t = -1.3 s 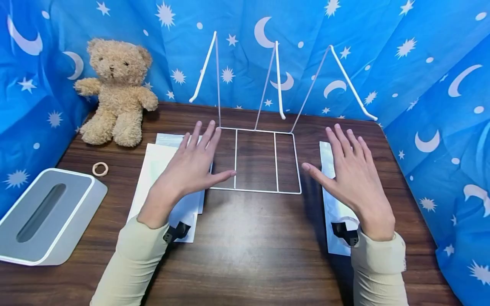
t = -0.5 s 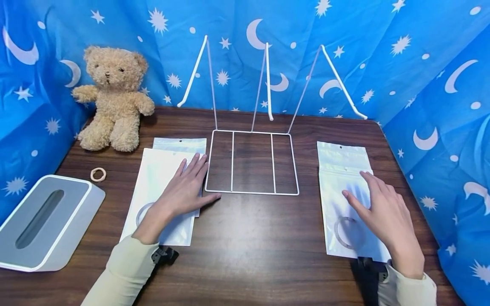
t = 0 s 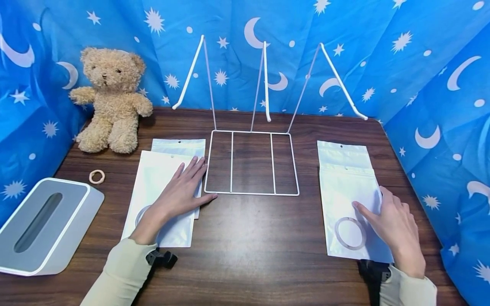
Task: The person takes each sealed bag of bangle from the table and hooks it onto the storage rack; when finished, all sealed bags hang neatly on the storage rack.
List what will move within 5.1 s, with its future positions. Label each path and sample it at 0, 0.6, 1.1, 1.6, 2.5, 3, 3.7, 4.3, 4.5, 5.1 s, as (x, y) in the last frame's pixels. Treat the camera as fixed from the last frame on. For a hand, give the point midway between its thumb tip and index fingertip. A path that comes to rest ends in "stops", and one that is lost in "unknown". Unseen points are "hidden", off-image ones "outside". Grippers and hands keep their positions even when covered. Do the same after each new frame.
sealed bag with brown bangle: (353, 212) (353, 211) (354, 210) (345, 202) (361, 179) (352, 167) (347, 159) (334, 131) (328, 120) (321, 106)
right hand: (372, 194) (371, 196) (376, 192) (377, 182) (403, 164) (395, 155) (387, 144) (371, 120) (364, 109) (354, 94)

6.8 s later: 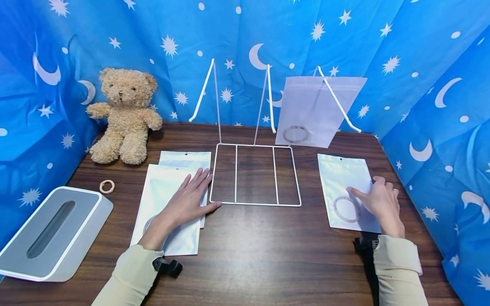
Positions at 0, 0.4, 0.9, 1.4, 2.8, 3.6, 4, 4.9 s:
sealed bag with brown bangle: (348, 191) (353, 193) (357, 190) (386, 166) (302, 174) (279, 171) (278, 169) (271, 139)
right hand: (366, 183) (368, 183) (374, 178) (411, 165) (330, 178) (303, 175) (302, 172) (290, 138)

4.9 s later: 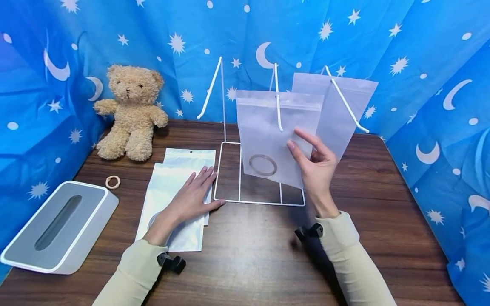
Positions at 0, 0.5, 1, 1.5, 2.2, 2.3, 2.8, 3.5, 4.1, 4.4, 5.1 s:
sealed bag with brown bangle: (279, 138) (276, 117) (275, 110) (278, 108) (276, 105) stops
right hand: (297, 137) (293, 114) (291, 107) (294, 110) (307, 168) (306, 176) (302, 188) (300, 190) stops

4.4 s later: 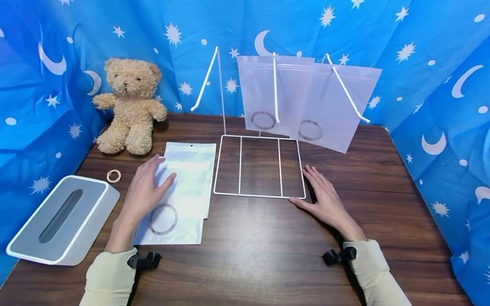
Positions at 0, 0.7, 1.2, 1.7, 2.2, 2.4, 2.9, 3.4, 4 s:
sealed bag with brown bangle: (173, 202) (171, 197) (176, 197) (183, 196) (192, 190) (191, 177) (185, 156) (188, 152) (202, 130)
left hand: (173, 166) (165, 179) (166, 175) (173, 176) (175, 172) (172, 167) (154, 149) (160, 143) (177, 121)

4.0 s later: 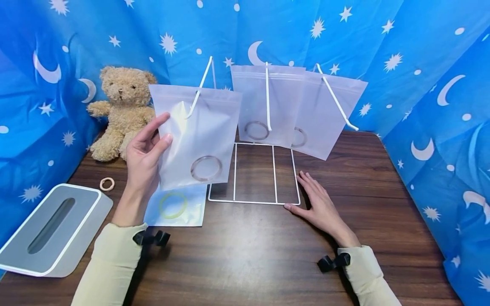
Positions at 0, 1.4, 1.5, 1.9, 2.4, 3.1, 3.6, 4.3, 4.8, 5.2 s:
sealed bag with brown bangle: (196, 136) (211, 103) (211, 102) (212, 95) stops
sealed bag with yellow bangle: (178, 204) (178, 204) (178, 204) (178, 204) (178, 204) (178, 204) (179, 185) (180, 184) hidden hidden
left hand: (171, 127) (188, 99) (188, 99) (181, 100) (164, 129) (158, 171) (168, 176) (167, 174) (170, 165) (168, 164)

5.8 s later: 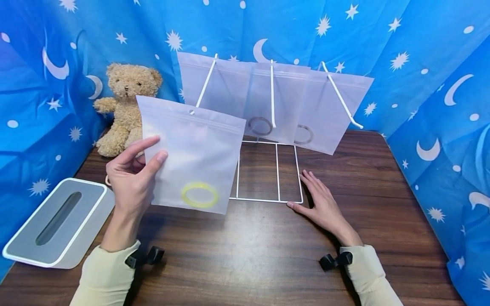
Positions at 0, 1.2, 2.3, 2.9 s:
sealed bag with yellow bangle: (192, 155) (198, 157) (199, 151) (211, 113)
left hand: (163, 148) (169, 148) (173, 132) (187, 105)

